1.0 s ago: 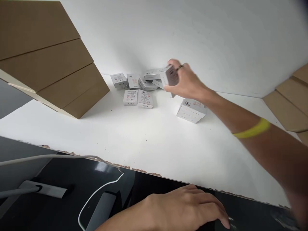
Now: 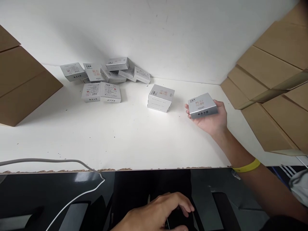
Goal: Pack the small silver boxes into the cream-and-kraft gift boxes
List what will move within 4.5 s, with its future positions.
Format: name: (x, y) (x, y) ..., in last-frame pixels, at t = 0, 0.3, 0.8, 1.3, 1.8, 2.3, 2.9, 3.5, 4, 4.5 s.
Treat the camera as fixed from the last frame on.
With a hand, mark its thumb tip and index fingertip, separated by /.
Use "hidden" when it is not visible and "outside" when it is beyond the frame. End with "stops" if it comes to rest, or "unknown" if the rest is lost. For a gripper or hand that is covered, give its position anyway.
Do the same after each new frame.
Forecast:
small silver box: (202, 105) (200, 101) (168, 88) (164, 90) (160, 96) (164, 133) (164, 137) (161, 144) (152, 146) (182, 107)
small silver box: (162, 94) (162, 94) (162, 94) (162, 94) (162, 94) (158, 122) (161, 128) (153, 132) (145, 135) (174, 100)
small silver box: (159, 103) (159, 103) (159, 103) (159, 103) (159, 103) (156, 115) (160, 121) (152, 124) (145, 128) (174, 95)
small silver box: (157, 108) (157, 108) (157, 108) (157, 108) (157, 108) (156, 107) (159, 114) hidden hidden hidden
left hand: outside/(192, 218) outside/(187, 221) (173, 225)/(178, 213) (170, 219)/(174, 209) (163, 203)/(167, 198) (160, 149)/(146, 109) (159, 154)/(153, 115) (161, 155)/(167, 115) (160, 207)/(129, 135) outside/(117, 186)
right hand: (211, 99)/(194, 99) (208, 98)/(193, 92) (163, 77)/(168, 87) (162, 89)/(163, 96) (158, 100)/(159, 102) (162, 143)/(156, 114) (162, 149)/(165, 108) (159, 155)/(159, 109) (152, 158)/(132, 125) (167, 104)/(166, 90)

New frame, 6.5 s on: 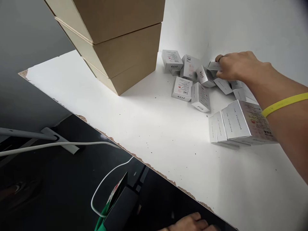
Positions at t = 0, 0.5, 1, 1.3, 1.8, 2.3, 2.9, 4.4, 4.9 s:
small silver box: (217, 67) (244, 67) (257, 115) (266, 147) stops
small silver box: (245, 96) (245, 96) (245, 96) (245, 96) (243, 90) outside (296, 170) (260, 137) (260, 137)
small silver box: (224, 85) (224, 85) (224, 85) (224, 85) (224, 85) (224, 85) (224, 85) (227, 68) (206, 75)
small silver box: (205, 76) (205, 76) (205, 76) (205, 76) (205, 76) (205, 76) (205, 76) (205, 76) (199, 85)
right hand: (217, 71)/(222, 64) (251, 64)/(253, 60) unknown

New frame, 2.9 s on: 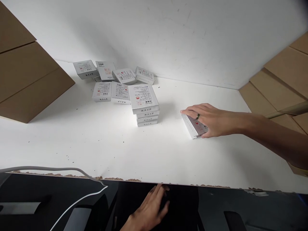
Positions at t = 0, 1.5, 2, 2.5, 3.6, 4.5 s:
small silver box: (195, 123) (178, 110) stops
small silver box: (145, 75) (132, 67) (121, 78) (167, 69) (187, 94) (186, 93)
small silver box: (125, 76) (125, 76) (125, 86) (164, 78) (182, 107) (182, 107)
left hand: (166, 204)/(169, 192) (158, 200)/(156, 186) unknown
right hand: (201, 137)/(182, 114) (125, 78)/(137, 60) (116, 91)/(122, 74) (158, 79)/(160, 69) (190, 116)/(201, 101) (201, 96)/(201, 98)

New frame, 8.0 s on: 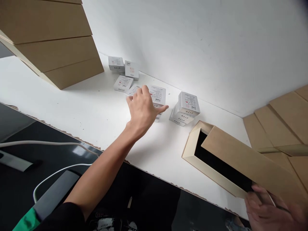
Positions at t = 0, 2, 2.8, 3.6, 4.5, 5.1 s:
small silver box: (162, 113) (162, 113) (162, 113) hidden hidden (239, 175)
small silver box: hidden (198, 87) hidden (218, 158) stops
small silver box: (157, 96) (203, 154) hidden hidden hidden hidden
cream-and-kraft gift box: (236, 164) (222, 161) (226, 158) (225, 161) (237, 162) (229, 164)
left hand: (162, 108)/(151, 94) (207, 99)/(204, 70) (216, 184)/(217, 165) unknown
right hand: (286, 207)/(257, 192) (228, 179)/(228, 177) (226, 178)/(230, 177) (231, 183)/(236, 185) (289, 226)/(298, 220) (227, 181)/(241, 177)

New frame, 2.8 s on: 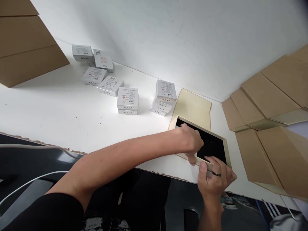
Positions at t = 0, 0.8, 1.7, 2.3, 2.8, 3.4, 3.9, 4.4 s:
small silver box: (128, 112) (128, 112) (128, 112) (128, 112) (131, 120) (194, 142) (210, 152) (210, 157)
small silver box: (128, 98) hidden hidden (213, 156) (213, 156) (213, 156) hidden hidden
cream-and-kraft gift box: (202, 142) (201, 145) (209, 144) (203, 147) (203, 148) (205, 148) stops
right hand: (204, 161)/(206, 159) (208, 164)/(212, 166) (249, 192)/(256, 185) (204, 163)/(215, 158) (202, 163)/(213, 158) (218, 181)/(243, 179) (203, 168)/(202, 139) (205, 168)/(200, 150)

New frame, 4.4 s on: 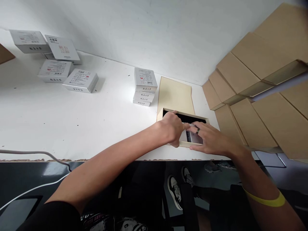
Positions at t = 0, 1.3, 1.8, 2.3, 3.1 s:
cream-and-kraft gift box: (186, 129) (174, 134) (187, 141) (170, 121) (180, 133)
left hand: (177, 146)/(185, 127) (178, 172)/(184, 160) (160, 178)/(163, 177) (156, 187)/(149, 172) (164, 160)/(156, 136)
right hand: (191, 146)/(186, 132) (181, 92)/(183, 90) (186, 83)/(185, 85) (209, 181)/(205, 180) (199, 163)/(203, 151)

